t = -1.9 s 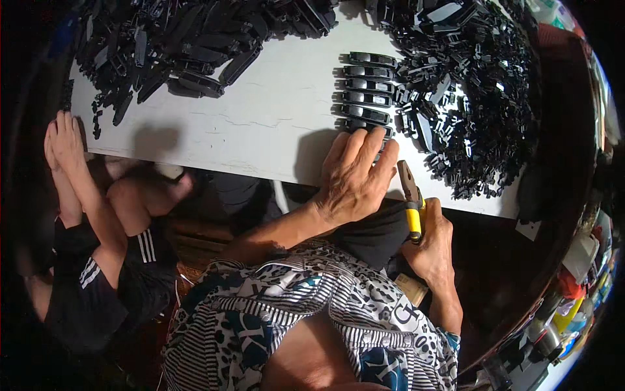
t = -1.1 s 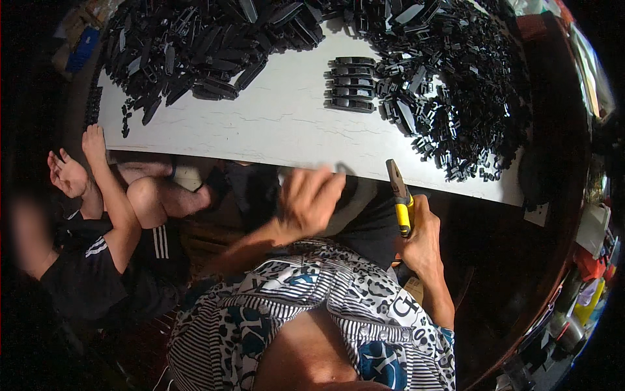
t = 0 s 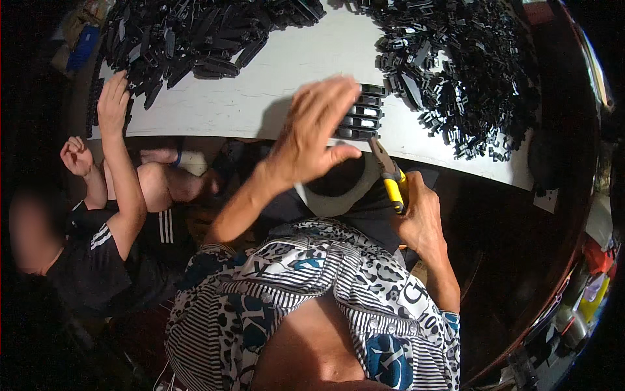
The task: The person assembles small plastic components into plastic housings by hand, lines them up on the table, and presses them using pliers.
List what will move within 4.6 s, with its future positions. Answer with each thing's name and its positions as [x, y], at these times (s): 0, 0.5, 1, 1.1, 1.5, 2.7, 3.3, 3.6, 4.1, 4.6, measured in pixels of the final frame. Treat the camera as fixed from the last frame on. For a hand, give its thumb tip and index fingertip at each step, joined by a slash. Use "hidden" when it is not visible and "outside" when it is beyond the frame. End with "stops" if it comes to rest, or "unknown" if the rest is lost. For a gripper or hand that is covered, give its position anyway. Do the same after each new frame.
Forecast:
yellow-handled pliers: [389, 173] [358, 151] [355, 148] [355, 148] [363, 150] [379, 175] [364, 152] [361, 155] [360, 155] [361, 145]
left hand: [366, 165]/[363, 93] [418, 222]/[415, 167] [413, 207]/[409, 167] [413, 205]/[410, 167] [412, 193]/[413, 166] [371, 181]/[365, 155] [418, 216]/[413, 173] [412, 209]/[407, 172] [402, 191]/[408, 162] [409, 188]/[410, 161]
right hand: [397, 211]/[406, 186] [380, 206]/[387, 191] [375, 205]/[383, 192] [377, 203]/[385, 193] [379, 206]/[386, 192] [388, 213]/[395, 185] [379, 212]/[388, 199] [378, 212]/[387, 199] [378, 211]/[388, 195] [378, 205]/[388, 189]

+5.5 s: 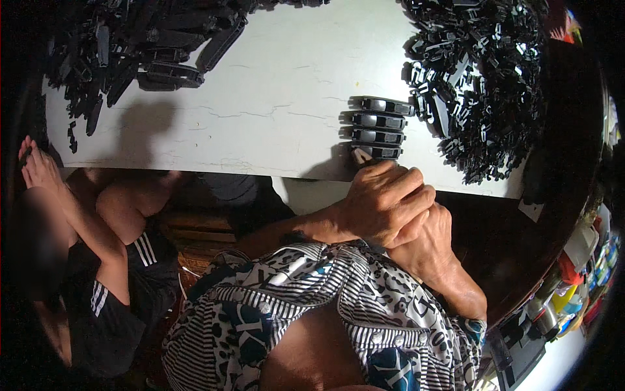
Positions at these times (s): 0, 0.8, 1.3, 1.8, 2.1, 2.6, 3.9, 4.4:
yellow-handled pliers: [363, 158] [368, 147] [371, 145] [366, 131] [370, 133] [372, 119] [366, 118] [368, 114]
left hand: [419, 215]/[426, 191] [424, 203]/[431, 180] [426, 202]/[435, 182] [425, 183]/[426, 171] [427, 179]/[437, 166] [422, 162]/[436, 153] [423, 167]/[429, 150] [426, 159]/[431, 144]
right hand: [387, 223]/[394, 212] [395, 214]/[403, 203] [398, 216]/[402, 204] [396, 207]/[404, 190] [401, 209]/[408, 194] [406, 193]/[408, 179] [402, 193]/[404, 183] [409, 187]/[408, 173]

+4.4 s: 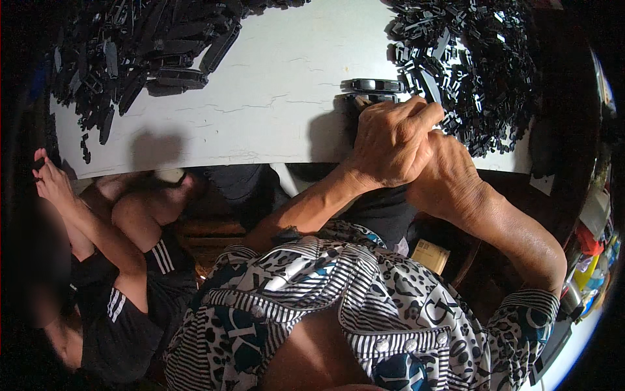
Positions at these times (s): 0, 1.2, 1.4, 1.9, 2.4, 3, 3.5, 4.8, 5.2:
yellow-handled pliers: [363, 104] [365, 94] [365, 91] [428, 133] [409, 165] [397, 166] [396, 164] [397, 156] [373, 143]
black plastic housing: [376, 86] [376, 86] [376, 86] [376, 86] [376, 86] [376, 86] [344, 49] hidden hidden
black plastic housing: [372, 99] [372, 99] [372, 99] [372, 99] [372, 99] [372, 99] [372, 99] [354, 127] [351, 132]
black plastic housing: [369, 118] [369, 118] [369, 118] [369, 118] [356, 98] hidden hidden hidden hidden
black plastic housing: hidden hidden hidden [375, 129] [355, 111] hidden hidden hidden hidden
black plastic housing: hidden hidden hidden [374, 151] [358, 134] hidden hidden hidden hidden
left hand: [426, 139]/[429, 123] [425, 123]/[430, 112] [426, 119]/[431, 109] [359, 102]/[372, 90] [348, 124]/[342, 98] [325, 102]/[315, 95] [336, 54]/[328, 42] [337, 124]/[349, 96] [447, 224]/[433, 170]
right hand: [416, 174]/[413, 159] [419, 165]/[420, 154] [419, 164]/[418, 153] [434, 181]/[443, 156] [404, 208]/[418, 187] [393, 203]/[406, 185] [389, 204]/[403, 183] [405, 203]/[413, 171] [395, 208]/[402, 183]

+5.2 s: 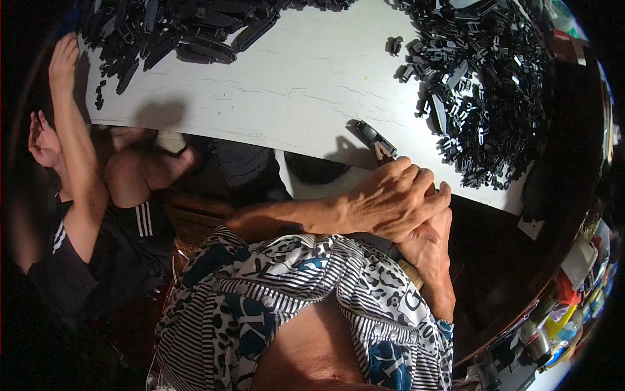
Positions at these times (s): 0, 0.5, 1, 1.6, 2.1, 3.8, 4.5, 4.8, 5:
yellow-handled pliers: [384, 153] [379, 148] [379, 158] [385, 165] [385, 164] [418, 117] [429, 129] stops
black plastic housing: [375, 140] [375, 140] [375, 140] [375, 140] [375, 140] [372, 123] [378, 151] stops
left hand: [437, 238]/[432, 188] [439, 234]/[434, 181] [432, 220]/[438, 186] [432, 236]/[433, 200] [432, 229]/[433, 195] [353, 119]/[362, 106] [366, 146]/[374, 123] [369, 148]/[372, 131] [370, 151]/[371, 136]
right hand: [392, 217]/[402, 195] [395, 217]/[402, 201] [392, 225]/[402, 206] [390, 227]/[400, 207] [389, 228]/[403, 206] [417, 146]/[433, 135] [380, 157]/[387, 140] [379, 156]/[382, 146] [383, 156]/[386, 150]

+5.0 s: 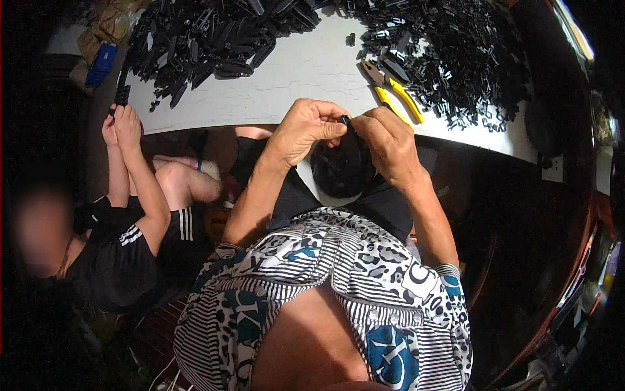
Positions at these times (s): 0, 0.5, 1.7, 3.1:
black plastic housing: [346, 124] [345, 124] [344, 143] [349, 111]
left hand: [345, 127]/[349, 120] [346, 131]/[351, 127] [337, 132]/[347, 133] [340, 133]/[342, 132]
right hand: [362, 132]/[357, 121] [358, 140]/[353, 122] [357, 139]/[355, 126] [351, 143]/[346, 130]

